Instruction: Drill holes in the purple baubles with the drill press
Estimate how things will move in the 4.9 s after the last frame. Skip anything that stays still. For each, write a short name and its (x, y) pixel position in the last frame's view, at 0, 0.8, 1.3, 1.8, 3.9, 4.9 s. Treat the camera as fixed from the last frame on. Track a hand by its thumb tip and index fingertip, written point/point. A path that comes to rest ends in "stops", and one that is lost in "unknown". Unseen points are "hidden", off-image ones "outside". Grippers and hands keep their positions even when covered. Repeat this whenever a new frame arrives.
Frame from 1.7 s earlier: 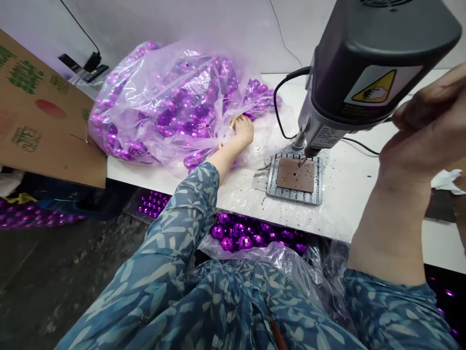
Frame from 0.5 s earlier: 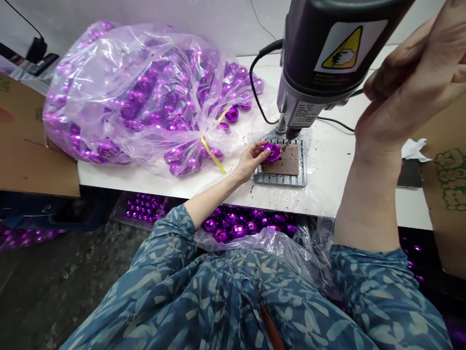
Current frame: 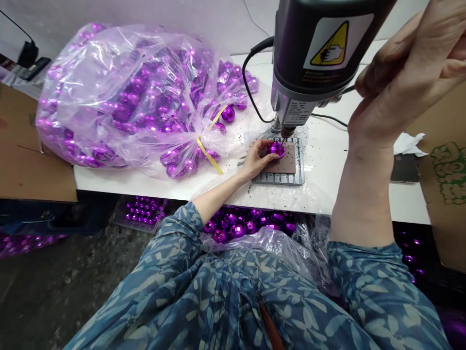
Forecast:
purple faceted bauble: (228, 115) (228, 115) (228, 115) (228, 115) hidden (275, 149)
drill press feed lever: (351, 88) (352, 86) (351, 89) (342, 102) (353, 86) (352, 91)
left hand: (279, 155)/(272, 145) (285, 159)/(283, 144) (282, 161)/(281, 145) (283, 161)/(281, 145) (237, 118)/(240, 112) (275, 155)/(271, 142)
right hand: outside/(402, 53) outside/(388, 24) outside/(384, 47) (406, 88)/(364, 124) outside/(390, 58) outside/(399, 56)

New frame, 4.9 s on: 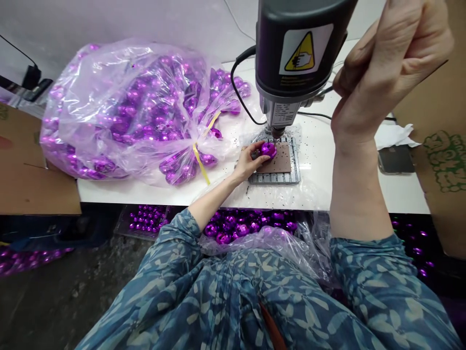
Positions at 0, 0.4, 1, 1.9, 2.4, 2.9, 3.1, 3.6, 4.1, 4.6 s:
purple faceted bauble: (268, 150) (273, 151) (274, 152) (272, 152) (264, 162) hidden hidden hidden hidden hidden
purple faceted bauble: (216, 133) (216, 133) (216, 133) (216, 133) (216, 133) (216, 133) (216, 133) (234, 127) (262, 146) (270, 150)
drill press feed lever: (329, 89) (329, 89) (328, 93) (322, 105) (329, 90) stops
left hand: (270, 156)/(266, 143) (275, 161)/(269, 146) (279, 162)/(273, 146) (279, 163)/(273, 145) (274, 170)/(262, 155) (274, 220)/(285, 220) (236, 146)/(245, 143) (238, 136)/(237, 118) (264, 147)/(260, 137) (274, 159)/(269, 143)
right hand: outside/(369, 55) outside/(374, 57) (404, 14)/(361, 70) (339, 120)/(338, 141) outside/(387, 47) outside/(372, 65) outside/(367, 64) outside/(371, 53) outside/(373, 51) outside/(362, 55)

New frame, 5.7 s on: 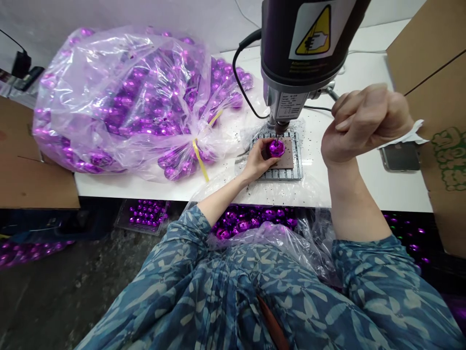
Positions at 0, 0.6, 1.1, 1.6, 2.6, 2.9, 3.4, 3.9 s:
purple faceted bauble: (277, 148) (277, 149) (275, 210) hidden hidden hidden hidden hidden
purple faceted bauble: (235, 99) (235, 99) (235, 99) (235, 99) (241, 109) (249, 137) (269, 142) (277, 148)
drill press feed lever: (333, 94) (338, 86) (342, 78) (345, 71) (347, 68) (344, 70) (344, 74) (343, 74)
left hand: (281, 158)/(273, 141) (281, 158)/(274, 141) (275, 211)/(277, 199) (262, 197)/(263, 196) (243, 101)/(245, 101) (249, 132)/(248, 130) (273, 149)/(264, 136) (280, 158)/(274, 140)
right hand: (374, 89)/(356, 121) outside/(369, 87) unknown

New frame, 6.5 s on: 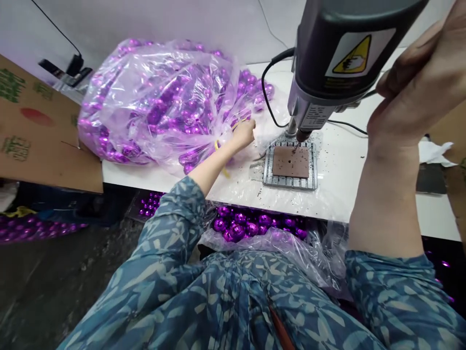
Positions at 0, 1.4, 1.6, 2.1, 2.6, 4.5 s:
purple faceted bauble: hidden (279, 154) (285, 153) (292, 157) (293, 157) hidden
drill press feed lever: (372, 92) (374, 95) (375, 95) (374, 95) (365, 106) (372, 93)
left hand: (249, 134)/(257, 130) (284, 158)/(278, 146) (288, 161)/(283, 148) (296, 167)/(292, 151) (298, 167)/(291, 152) (268, 167)/(276, 170)
right hand: outside/(421, 52) outside/(420, 60) outside/(419, 61) outside/(424, 60) (456, 69)/(393, 121) outside/(423, 54)

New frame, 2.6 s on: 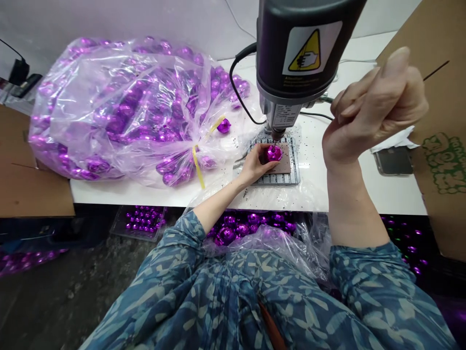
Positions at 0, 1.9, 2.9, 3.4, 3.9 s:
purple faceted bauble: (224, 125) (224, 125) (257, 153) (268, 153) (274, 155)
drill press feed lever: (328, 100) (336, 84) (334, 87) (334, 88) hidden
left hand: (280, 162)/(271, 148) (250, 165)/(259, 167) (260, 159)/(257, 143) (269, 160)/(266, 144) (277, 162)/(270, 146)
right hand: (404, 58)/(356, 113) outside/(378, 41) outside/(383, 32) outside/(388, 39) unknown

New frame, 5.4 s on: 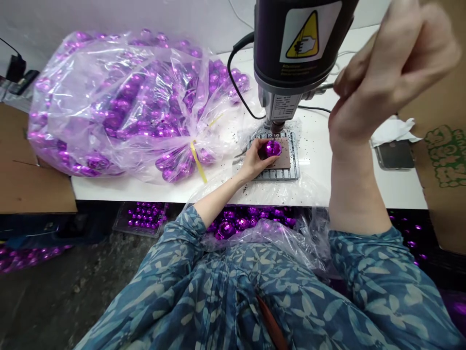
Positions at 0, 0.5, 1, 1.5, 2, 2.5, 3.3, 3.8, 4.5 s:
purple faceted bauble: hidden hidden hidden (217, 106) (252, 145) (269, 146) (274, 148) stops
drill press feed lever: (329, 87) (331, 83) (332, 79) (334, 75) (332, 79) (334, 80) (328, 91) (327, 97) (329, 88)
left hand: (279, 158)/(270, 142) (280, 226)/(298, 227) (222, 127)/(229, 122) (220, 111)/(221, 103) (253, 144)/(248, 137) (272, 153)/(266, 138) (277, 157)/(273, 141) (278, 158)/(270, 143) (277, 157)/(267, 144)

